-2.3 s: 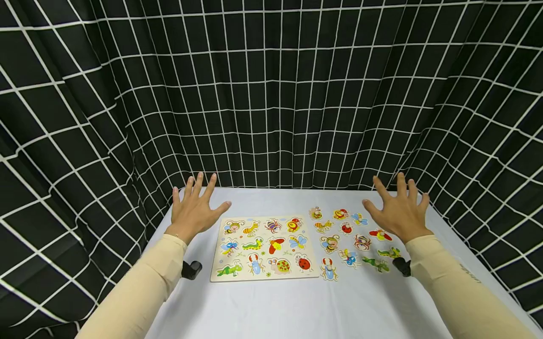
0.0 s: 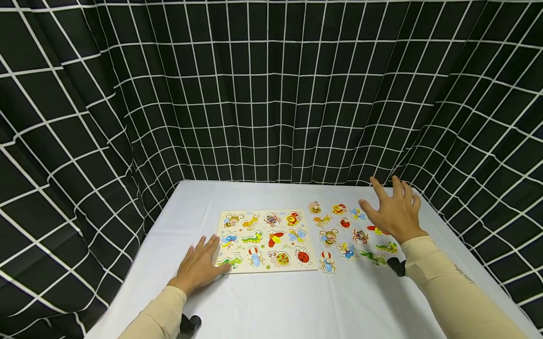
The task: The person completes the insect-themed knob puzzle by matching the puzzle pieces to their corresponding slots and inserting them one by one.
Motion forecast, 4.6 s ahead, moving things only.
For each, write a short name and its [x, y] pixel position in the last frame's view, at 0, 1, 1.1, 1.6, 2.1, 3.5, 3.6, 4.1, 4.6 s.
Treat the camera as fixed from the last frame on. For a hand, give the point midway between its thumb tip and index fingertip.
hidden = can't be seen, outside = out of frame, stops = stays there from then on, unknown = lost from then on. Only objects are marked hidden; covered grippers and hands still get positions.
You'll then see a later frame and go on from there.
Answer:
right hand: [373, 188] [371, 187] [370, 188] [362, 191] [357, 197] [339, 220] [338, 222] [337, 228] [334, 234]

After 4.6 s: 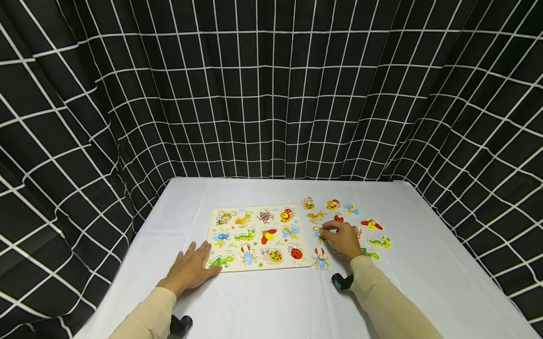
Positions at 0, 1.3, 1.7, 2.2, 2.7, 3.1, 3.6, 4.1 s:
bee puzzle piece: [321, 234] [315, 220] [309, 214] [295, 206] [278, 201] [266, 200] [251, 200] [240, 203]
right hand: [327, 230] [322, 217] [316, 210] [303, 204] [286, 199] [274, 198] [259, 198] [246, 201]

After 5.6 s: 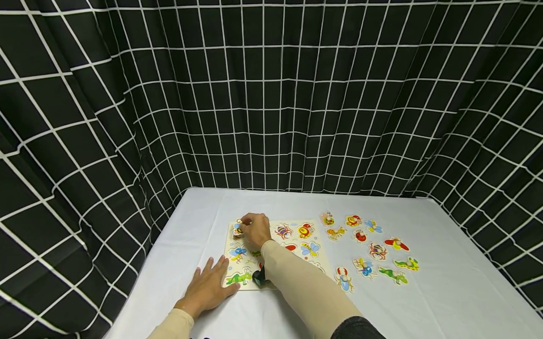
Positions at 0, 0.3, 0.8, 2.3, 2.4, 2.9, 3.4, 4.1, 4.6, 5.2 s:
right hand: [245, 224] [244, 226] [243, 228] [241, 203] [244, 197] [273, 176] [301, 172] [334, 179] [341, 191] [340, 204]

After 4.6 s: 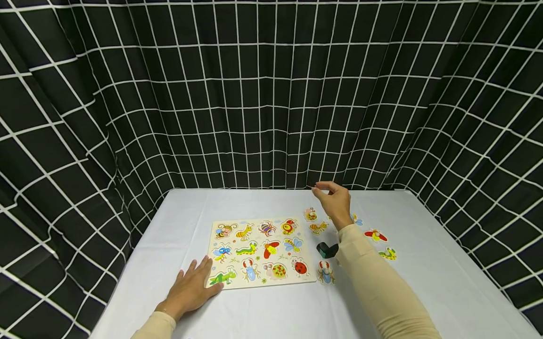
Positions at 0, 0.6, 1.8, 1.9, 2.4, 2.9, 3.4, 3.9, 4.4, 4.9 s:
orange ant puzzle piece: [318, 227] [318, 227] [318, 227] [318, 227] [318, 227] [316, 226] [311, 214] [305, 208] [288, 202] [273, 204]
right hand: [320, 187] [321, 200] [323, 216] [323, 218] [323, 224] [323, 222] [317, 210] [309, 202] [295, 197] [280, 198]

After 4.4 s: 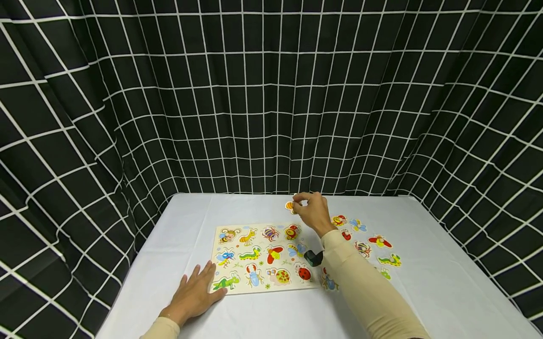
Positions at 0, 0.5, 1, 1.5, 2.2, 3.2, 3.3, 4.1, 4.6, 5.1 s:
orange ant puzzle piece: [293, 206] [278, 208] [266, 212] [257, 220] [247, 229] [245, 237] stops
right hand: [298, 202] [284, 202] [270, 207] [260, 215] [251, 224] [250, 233] [250, 233] [249, 234] [249, 236] [249, 221]

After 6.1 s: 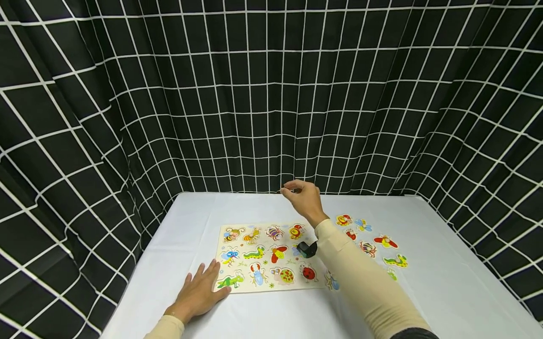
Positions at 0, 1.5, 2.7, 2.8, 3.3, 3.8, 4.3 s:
right hand: [289, 188] [362, 206] [373, 234] [373, 235] [374, 242] [374, 246] [372, 242]

